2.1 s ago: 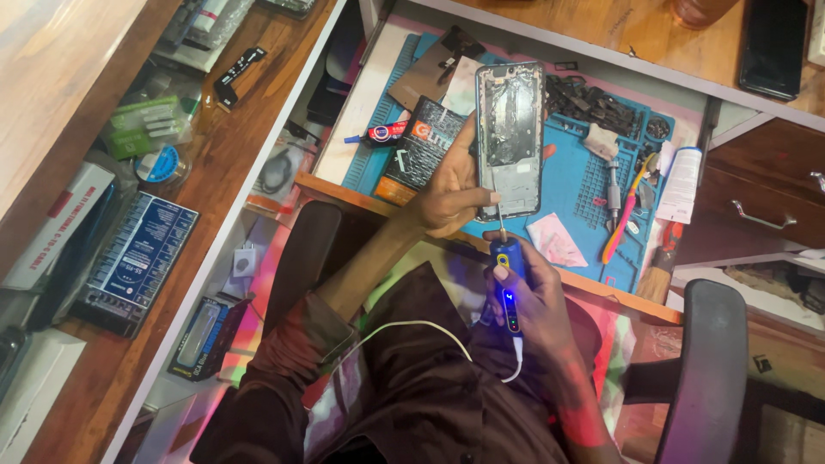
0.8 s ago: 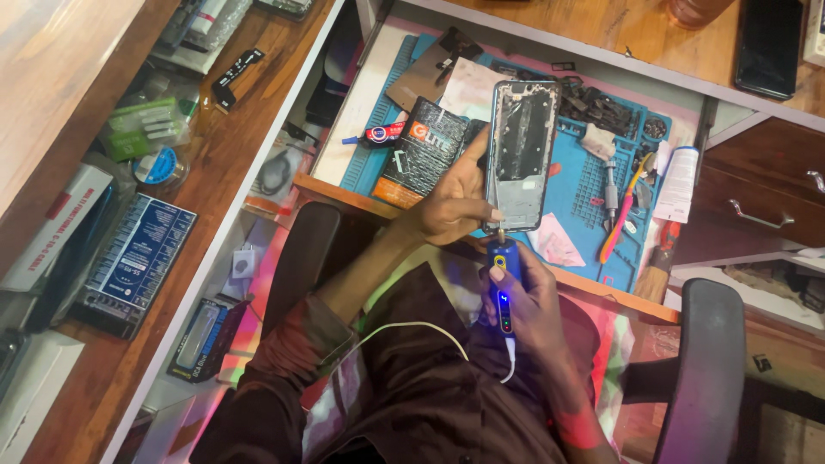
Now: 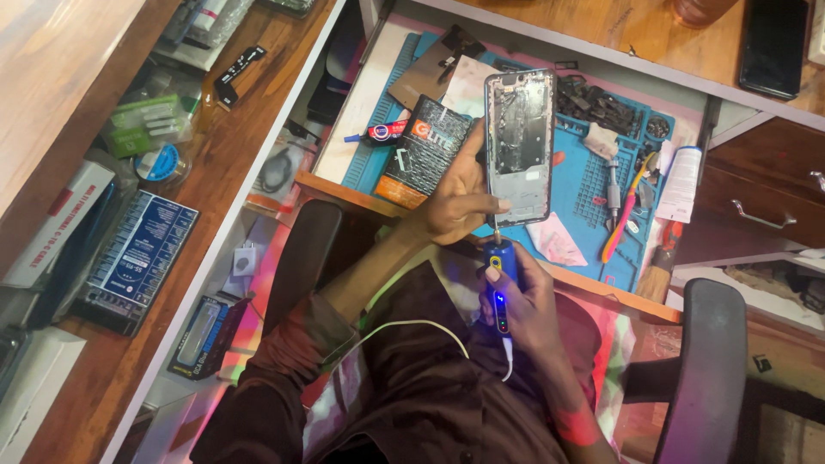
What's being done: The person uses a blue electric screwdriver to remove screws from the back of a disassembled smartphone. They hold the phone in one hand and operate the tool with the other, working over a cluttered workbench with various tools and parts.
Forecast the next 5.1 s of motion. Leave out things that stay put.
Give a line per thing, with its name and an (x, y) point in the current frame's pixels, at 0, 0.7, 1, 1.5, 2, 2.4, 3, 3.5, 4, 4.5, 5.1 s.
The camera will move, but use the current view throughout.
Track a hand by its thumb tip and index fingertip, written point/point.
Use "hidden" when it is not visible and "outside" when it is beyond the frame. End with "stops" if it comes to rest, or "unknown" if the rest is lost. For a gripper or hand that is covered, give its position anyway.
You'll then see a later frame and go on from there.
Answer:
disassembled smartphone frame: (520, 147) (516, 146) (514, 146) (511, 145) (508, 144) (506, 142) (511, 145) (517, 151) (483, 145) (479, 149) (473, 149)
blue electric screwdriver with white cable: (501, 282) (499, 281) (499, 280) (501, 280) (502, 281) (502, 281) (501, 279) (507, 278) (528, 279) (511, 278) (515, 278)
left hand: (508, 210)/(511, 106) (516, 198)/(505, 106) (516, 193)/(504, 107) (516, 192)/(503, 108) (513, 189)/(501, 109) (511, 185)/(498, 105) (511, 188)/(503, 100) (514, 195)/(511, 108) (486, 160)/(471, 87) (503, 179)/(486, 104) (500, 173)/(488, 109)
right hand: (487, 268)/(483, 247) (488, 264)/(484, 247) (488, 264)/(485, 245) (489, 263)/(485, 247) (489, 266)/(484, 249) (488, 265)/(484, 245) (490, 265)/(487, 240) (496, 259)/(492, 238) (521, 264)/(513, 230) (503, 259)/(499, 236) (503, 262)/(503, 239)

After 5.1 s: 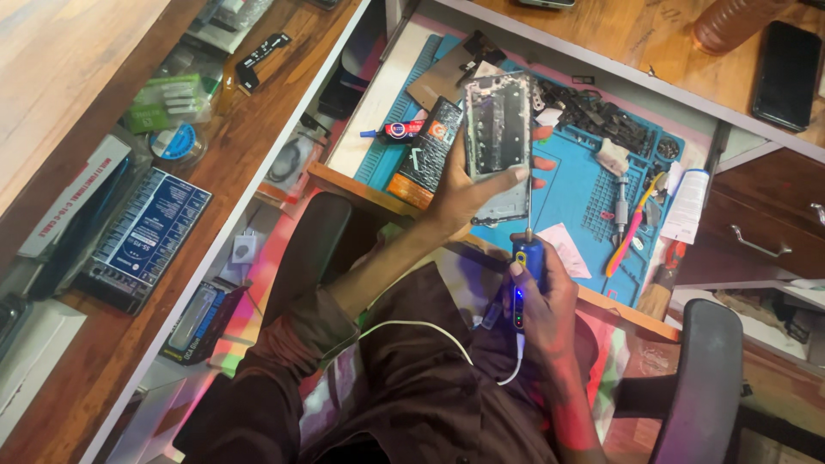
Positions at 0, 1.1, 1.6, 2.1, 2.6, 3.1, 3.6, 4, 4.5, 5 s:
disassembled smartphone frame: (498, 148) (507, 166) (504, 166) (520, 184) (524, 186) (529, 188) (529, 191) (529, 192) (539, 198) (529, 197)
blue electric screwdriver with white cable: (525, 280) (526, 279) (527, 278) (536, 270) (542, 264) (544, 256) (545, 254) (545, 256) (571, 258) (596, 258)
left hand: (523, 174)/(517, 109) (531, 186)/(534, 139) (527, 185)/(528, 139) (540, 197)/(541, 161) (541, 200)/(544, 168) (542, 202)/(545, 171) (543, 204)/(546, 178) (541, 204)/(543, 176) (547, 212)/(552, 174) (541, 215)/(556, 170)
right hand: (514, 263)/(516, 241) (517, 258)/(523, 234) (515, 259)/(526, 232) (526, 253)/(540, 225) (529, 246)/(546, 216) (529, 240)/(559, 210) (530, 240)/(561, 206) (529, 245)/(561, 209) (549, 246)/(580, 210) (576, 251)/(609, 208)

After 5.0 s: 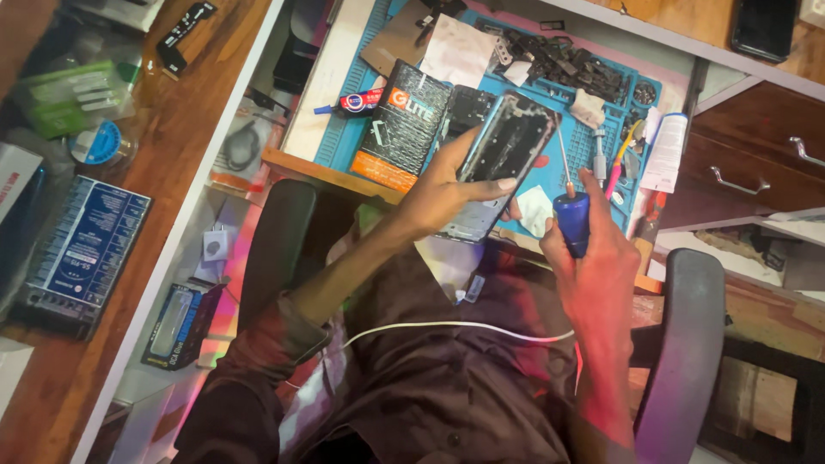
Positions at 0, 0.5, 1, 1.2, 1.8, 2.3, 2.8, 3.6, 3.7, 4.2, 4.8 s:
disassembled smartphone frame: (498, 166) (499, 167) (505, 176) (507, 183) (507, 195) (505, 197) (493, 186) (485, 191) (488, 190) (490, 176) (473, 153)
blue electric screwdriver with white cable: (574, 228) (564, 233) (582, 238) (564, 241) (568, 239) (571, 239) (537, 249) (519, 260) (522, 260) (573, 250) (515, 255)
left hand: (512, 186)/(526, 132) (510, 188)/(527, 131) (517, 195)/(519, 106) (519, 186)/(533, 105) (511, 166)/(545, 123) (504, 165)/(543, 128) (471, 129)/(528, 108) (477, 131)/(537, 125) (476, 131)/(535, 126) (484, 152)/(521, 125) (427, 108)/(498, 102)
right hand: (552, 222)/(586, 171) (543, 228)/(572, 181) (553, 237)/(616, 163) (541, 242)/(588, 171) (544, 243)/(567, 195) (546, 244)/(570, 197) (516, 255)/(525, 207) (499, 273)/(506, 230) (500, 275)/(508, 232) (542, 254)/(553, 216) (498, 264)/(512, 219)

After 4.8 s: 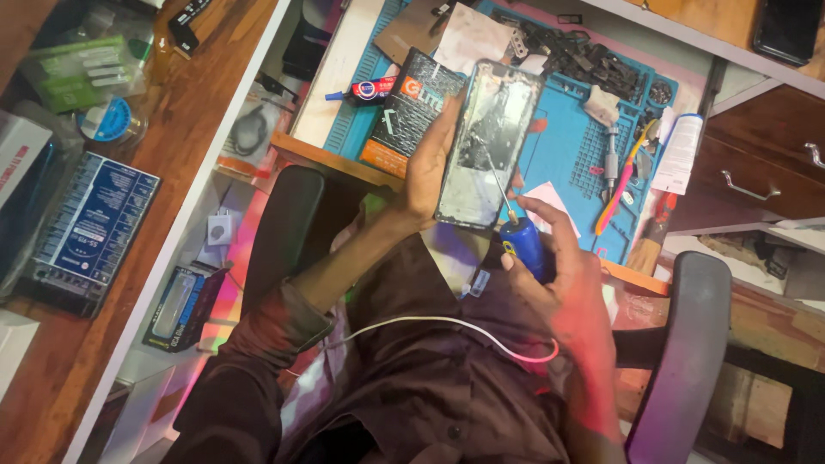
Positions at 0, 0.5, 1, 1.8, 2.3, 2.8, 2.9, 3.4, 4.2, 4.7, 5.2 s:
disassembled smartphone frame: (490, 146) (487, 141) (500, 156) (500, 175) (493, 185) (485, 195) (486, 197) (485, 200) (489, 198) (490, 196) (496, 178)
blue electric screwdriver with white cable: (527, 251) (502, 257) (517, 253) (526, 257) (531, 261) (527, 263) (527, 265) (538, 266) (534, 265) (525, 266) (545, 261)
left hand: (446, 97)/(519, 94) (447, 97)/(511, 86) (475, 105)/(541, 115) (481, 110)/(548, 140) (485, 118)/(539, 160) (489, 136)/(538, 153) (490, 143)/(535, 169) (493, 151)/(530, 185) (496, 151)/(534, 186) (496, 152)/(535, 179) (491, 147)/(532, 138)
right hand: (510, 260)/(526, 214) (483, 264)/(492, 235) (496, 264)/(504, 227) (507, 267)/(513, 239) (517, 270)/(514, 244) (515, 278)/(513, 242) (515, 276)/(512, 243) (524, 280)/(520, 244) (519, 275)/(516, 249) (517, 275)/(514, 250) (530, 261)/(530, 232)

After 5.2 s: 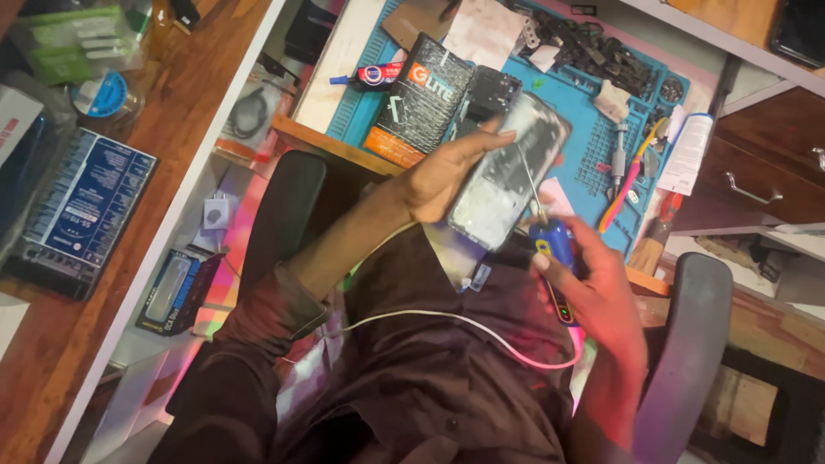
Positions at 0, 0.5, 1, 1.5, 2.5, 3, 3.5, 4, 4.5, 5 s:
disassembled smartphone frame: (509, 171) (522, 140) (528, 154) (530, 159) (538, 161) (530, 163) (537, 196) (533, 182) (531, 171) (530, 143)
blue electric screwdriver with white cable: (554, 259) (539, 260) (543, 262) (542, 264) (551, 258) (543, 264) (595, 277) (574, 271) (548, 270) (541, 249)
left hand: (506, 139)/(549, 132) (505, 190)/(533, 87) (504, 195)/(536, 92) (502, 200)/(537, 99) (512, 199)/(545, 102) (507, 206)/(534, 77) (514, 228)/(560, 120) (510, 178)/(556, 101) (534, 172)/(559, 169) (531, 169)/(551, 175)
right hand: (539, 258)/(540, 229) (521, 268)/(523, 226) (527, 269)/(527, 234) (525, 272)/(525, 235) (531, 266)/(541, 231) (526, 273)/(529, 241) (609, 268)/(573, 247) (570, 261)/(547, 237) (561, 237)/(531, 215) (522, 236)/(544, 207)

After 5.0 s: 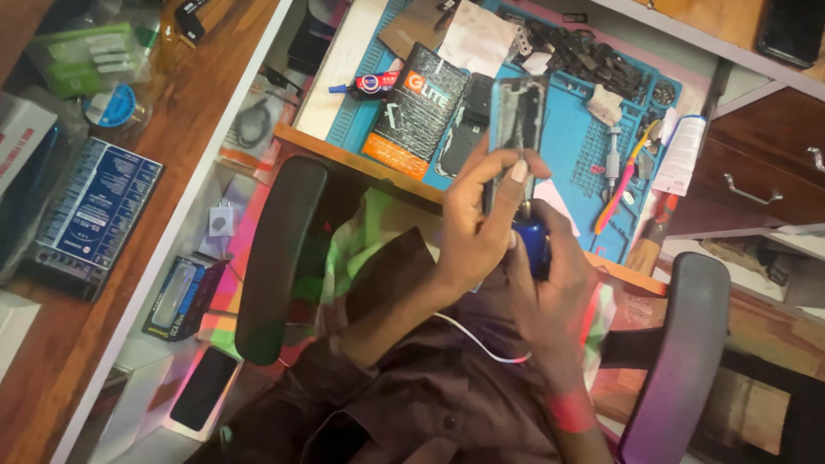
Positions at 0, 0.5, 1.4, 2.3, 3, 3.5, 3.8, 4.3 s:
disassembled smartphone frame: (517, 144) (481, 133) (508, 117) (555, 207) (496, 138) (469, 124) (476, 134) (481, 127)
blue electric screwdriver with white cable: (531, 247) (513, 255) (558, 278) (803, 297) (636, 276) (472, 288) (504, 261) (500, 262)
left hand: (519, 169)/(538, 175) (484, 167)/(499, 173) (500, 127)/(512, 138) (572, 194)/(583, 124) (451, 75)/(507, 45) (425, 64)/(500, 63) (454, 75)/(531, 78) (487, 115)/(517, 67)
right hand: (513, 235)/(533, 206) (495, 256)/(519, 206) (538, 258)/(573, 231) (764, 249)/outside (634, 241)/(649, 211) (460, 270)/(445, 248) (487, 263)/(489, 239) (482, 259)/(477, 236)

